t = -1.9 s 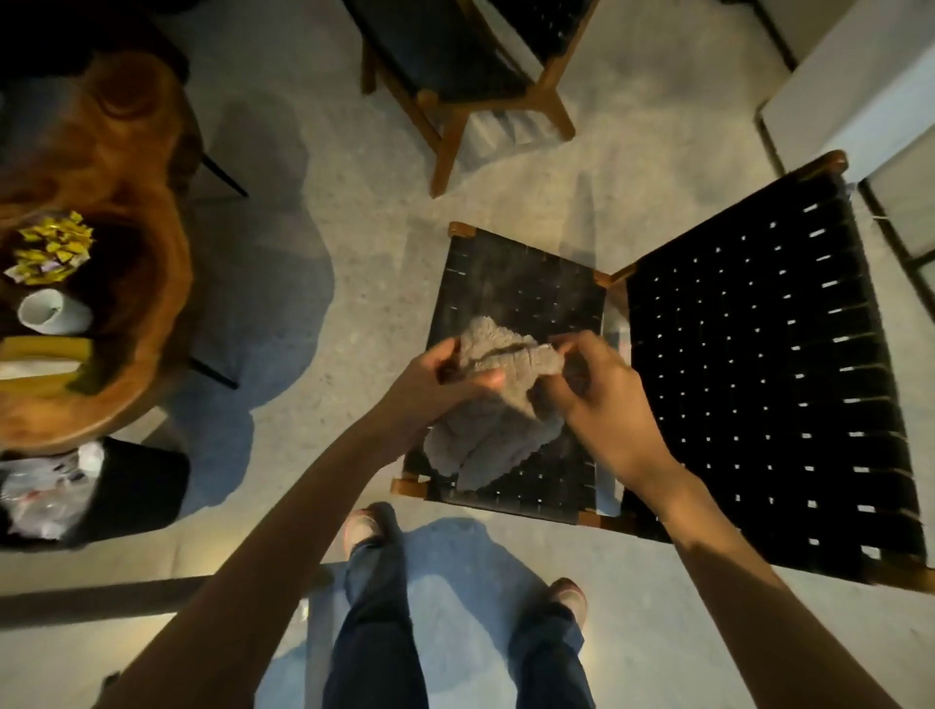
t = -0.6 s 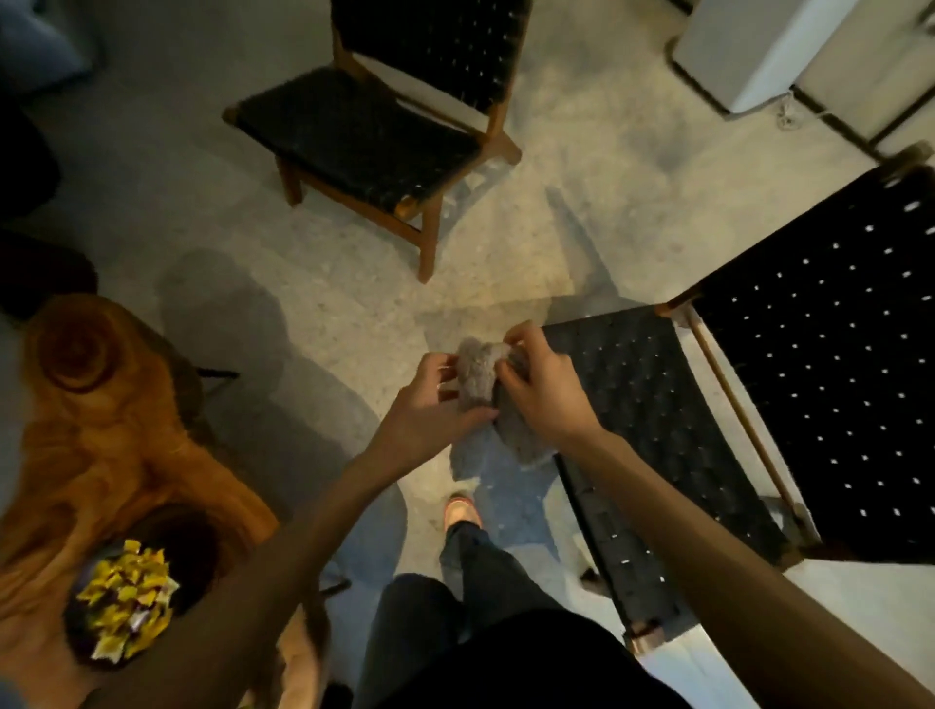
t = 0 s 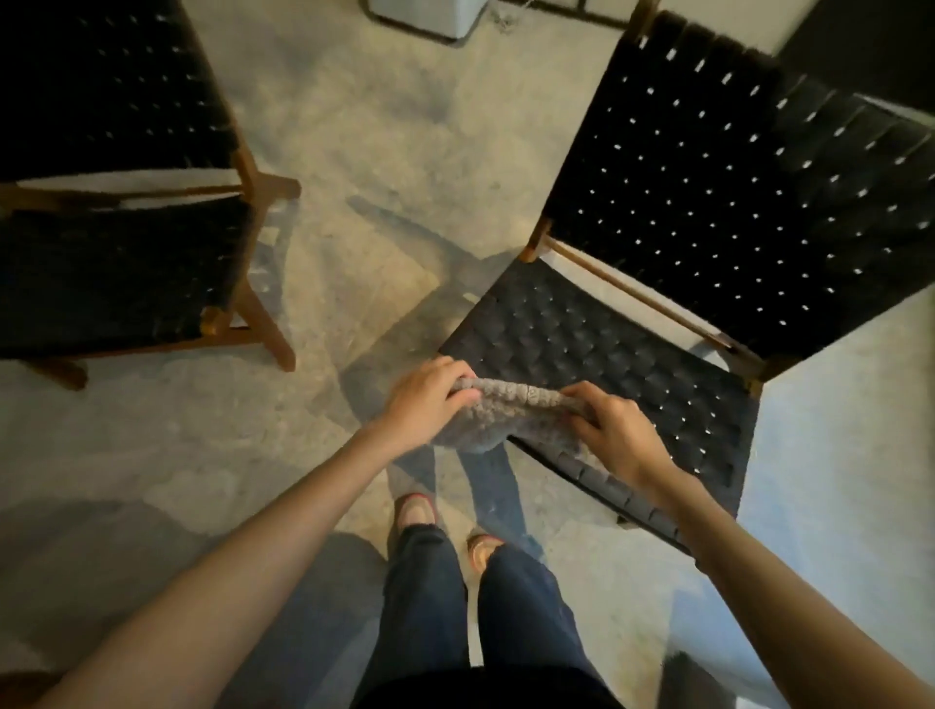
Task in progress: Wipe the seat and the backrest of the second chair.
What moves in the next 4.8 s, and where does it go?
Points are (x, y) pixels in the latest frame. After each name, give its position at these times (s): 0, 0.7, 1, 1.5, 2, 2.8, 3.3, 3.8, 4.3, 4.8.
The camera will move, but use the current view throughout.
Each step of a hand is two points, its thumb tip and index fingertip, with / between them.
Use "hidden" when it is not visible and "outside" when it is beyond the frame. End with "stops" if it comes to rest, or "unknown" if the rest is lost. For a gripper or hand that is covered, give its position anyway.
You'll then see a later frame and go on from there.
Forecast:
gray cleaning cloth: (508, 414) (544, 388) (522, 366) (464, 384) (388, 428) (447, 395) (456, 364) (456, 357) (446, 390) (449, 385)
left hand: (476, 387)/(470, 381) (538, 361)/(538, 364) (519, 355)/(519, 351) (455, 365)/(458, 362) (381, 410)/(373, 401) (415, 375)/(417, 372) unknown
right hand: (568, 414)/(560, 395) (566, 374)/(568, 377) (523, 361)/(526, 357) (469, 376)/(470, 370) (400, 426)/(399, 419) (462, 392)/(460, 401) (453, 382)/(464, 359) (448, 385)/(466, 361) (445, 418)/(447, 394) (442, 406)/(454, 382)

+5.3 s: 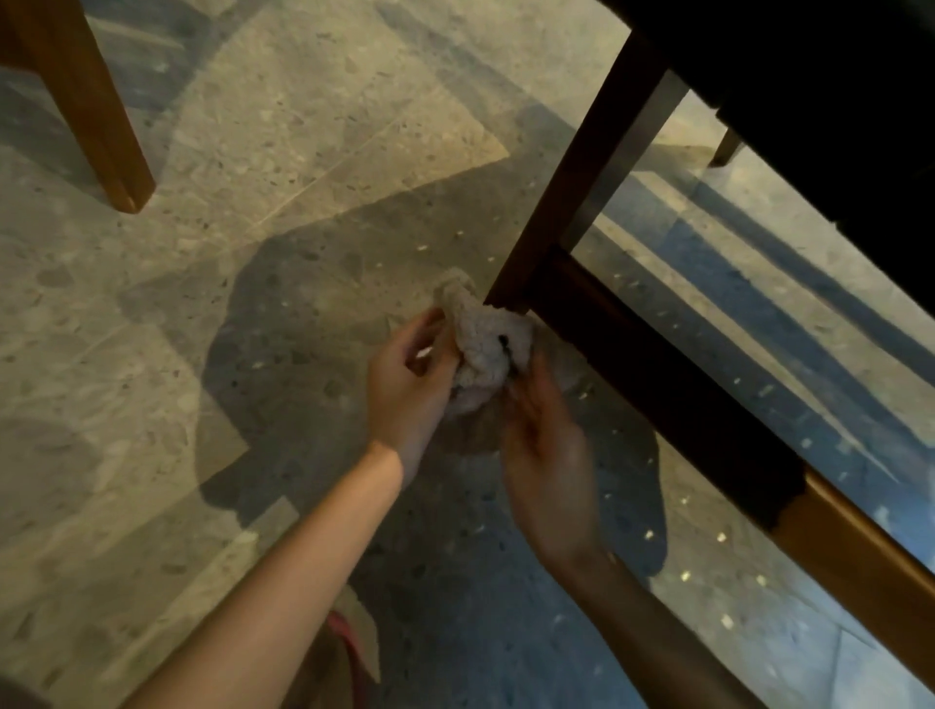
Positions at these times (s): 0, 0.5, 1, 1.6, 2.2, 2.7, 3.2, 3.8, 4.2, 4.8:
gray cleaning cloth: (486, 351) (584, 284) (716, 403) (896, 582) outside outside outside outside outside outside
left hand: (453, 332)/(451, 306) (564, 342)/(560, 265) (697, 444)/(713, 374) (856, 620)/(864, 568) outside outside outside outside outside outside
right hand: (500, 406)/(524, 331) (605, 330)/(636, 277) (756, 495)/(803, 446) outside outside outside outside outside outside outside

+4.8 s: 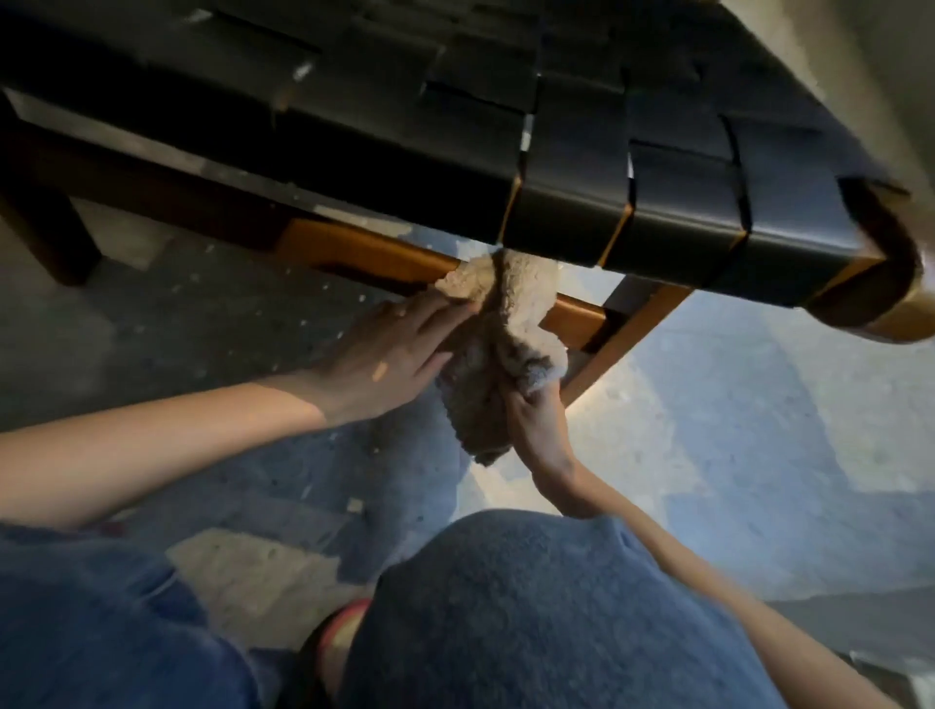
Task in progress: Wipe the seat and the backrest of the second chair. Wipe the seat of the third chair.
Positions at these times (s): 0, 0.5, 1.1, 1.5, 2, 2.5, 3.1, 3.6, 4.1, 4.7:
gray cleaning cloth: (500, 344) (251, 286) (133, 249) (330, 270) (258, 234) (16, 176) outside hidden hidden hidden
left hand: (445, 349)/(463, 307) (227, 317)/(207, 280) (85, 301)/(75, 229) (279, 290)/(291, 240) (253, 310)/(238, 247) (59, 250)/(29, 184) outside unknown
right hand: (507, 377)/(509, 341) (309, 343)/(316, 267) (134, 172)/(117, 114) (340, 282)/(342, 232) (287, 257)/(302, 212) (43, 165)/(15, 94) outside unknown

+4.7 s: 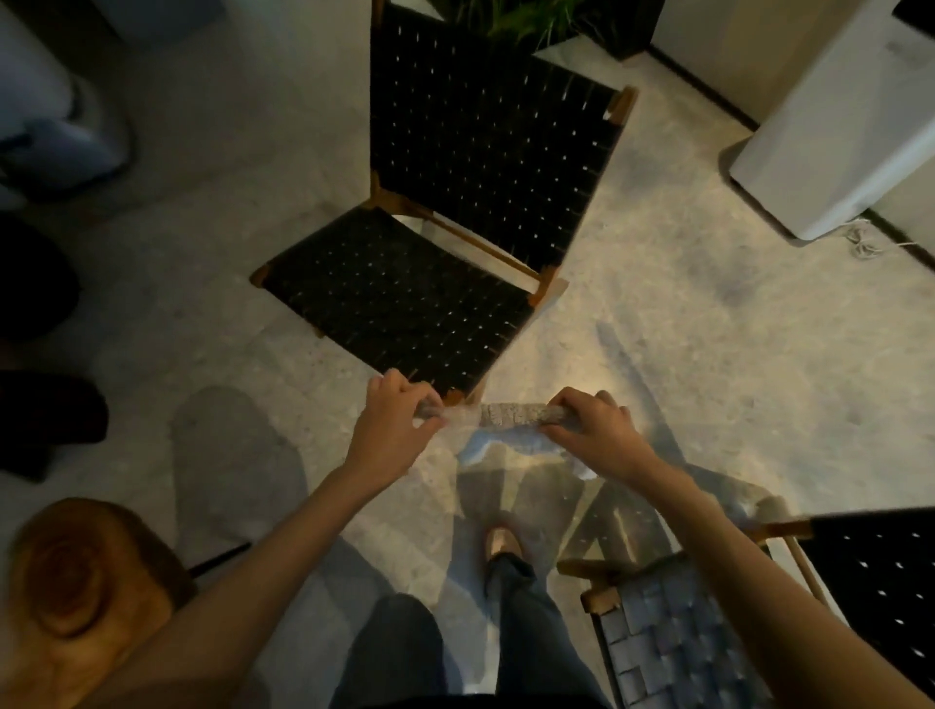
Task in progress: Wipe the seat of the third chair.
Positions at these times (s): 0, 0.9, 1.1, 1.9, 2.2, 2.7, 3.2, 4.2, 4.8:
gray cleaning cloth: (504, 422) (297, 251) (294, 226) (361, 198) (352, 232) (373, 254) (349, 263) (374, 215) (310, 250)
left hand: (445, 416)/(438, 404) (278, 220)/(274, 224) (293, 201)/(296, 210) (327, 202)/(339, 200) (341, 233)/(353, 218) (352, 233)/(358, 219) (331, 234)/(338, 222) (322, 229)/(328, 215) (297, 227)/(308, 216)
right hand: (544, 419)/(547, 416) (334, 227)/(348, 244) (311, 212)/(320, 222) (360, 212)/(366, 202) (352, 247)/(358, 231) (359, 253)/(377, 240) (338, 266)/(350, 252) (354, 205)/(374, 201) (293, 243)/(315, 245)

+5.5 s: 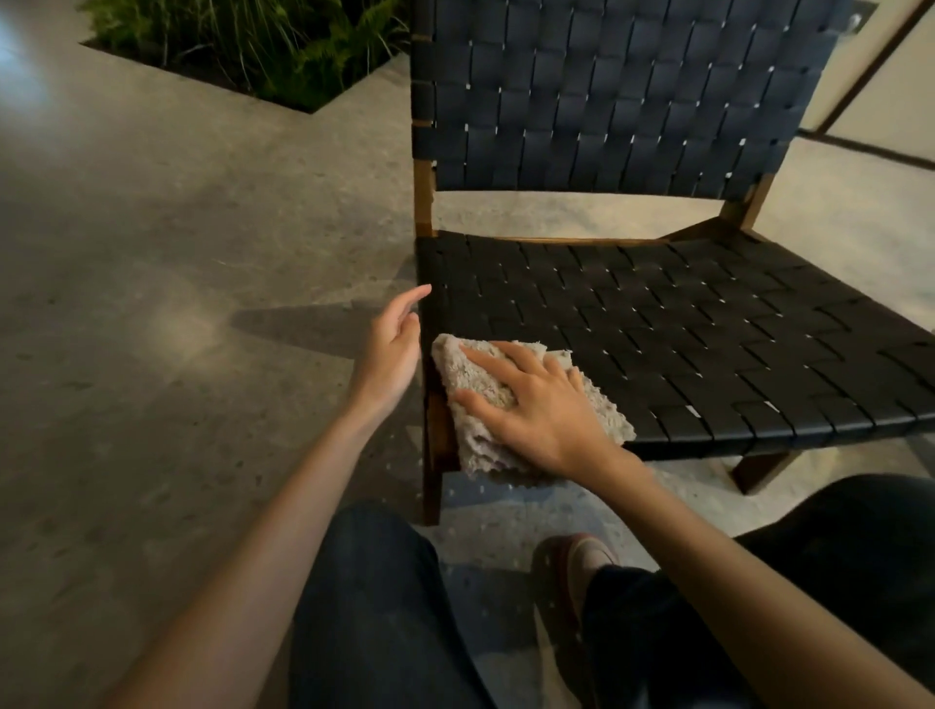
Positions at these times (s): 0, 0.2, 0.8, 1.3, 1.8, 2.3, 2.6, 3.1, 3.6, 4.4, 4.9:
gray cleaning cloth: (519, 405) (556, 410) (502, 288) (489, 249) (508, 277) (551, 361) (620, 404) (594, 345) (549, 266) (595, 315) (651, 392)
left hand: (413, 312)/(427, 283) (446, 321)/(454, 293) (450, 294)/(435, 260) (462, 278)/(441, 245) (464, 280)/(451, 252) (480, 297)/(469, 266) (527, 322)/(517, 292) (529, 313)/(522, 289) (526, 298)/(522, 275) (525, 297)/(521, 278) (524, 299)/(519, 284)
right hand: (461, 387)/(463, 345) (506, 382)/(510, 347) (466, 263)/(476, 254) (460, 223)/(471, 225) (480, 262)/(486, 247) (519, 338)/(519, 319) (580, 375)/(577, 361) (559, 323)/(567, 306) (524, 247)/(529, 233) (566, 302)/(569, 286) (616, 366)/(616, 344)

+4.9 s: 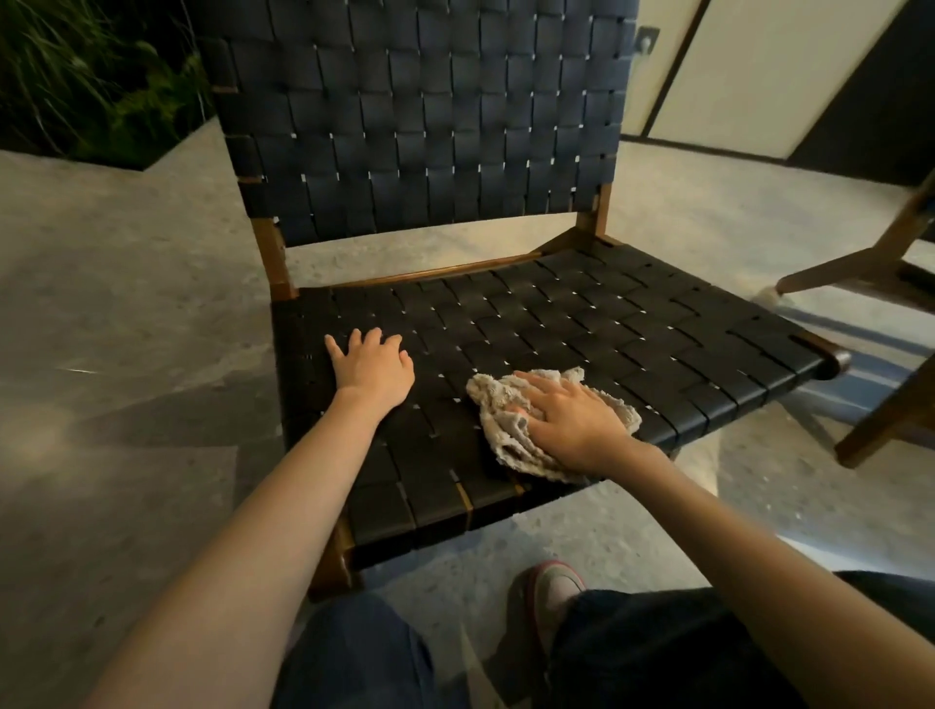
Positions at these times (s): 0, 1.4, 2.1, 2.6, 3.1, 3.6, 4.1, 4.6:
gray cleaning cloth: (545, 421) (472, 309) (499, 295) (539, 360) (617, 389) (563, 346) (505, 288) (539, 279)
left hand: (402, 350)/(395, 332) (421, 336)/(414, 310) (442, 321)/(418, 298) (443, 325)/(419, 303) (490, 342)/(467, 322) (495, 328)/(472, 308) (488, 316)/(473, 297) (491, 315)/(473, 290)
right hand: (505, 404)/(503, 377) (441, 298)/(440, 278) (474, 283)/(473, 267) (502, 353)/(490, 338) (579, 377)/(560, 357) (526, 337)/(517, 316) (478, 275)/(476, 261) (509, 268)/(513, 251)

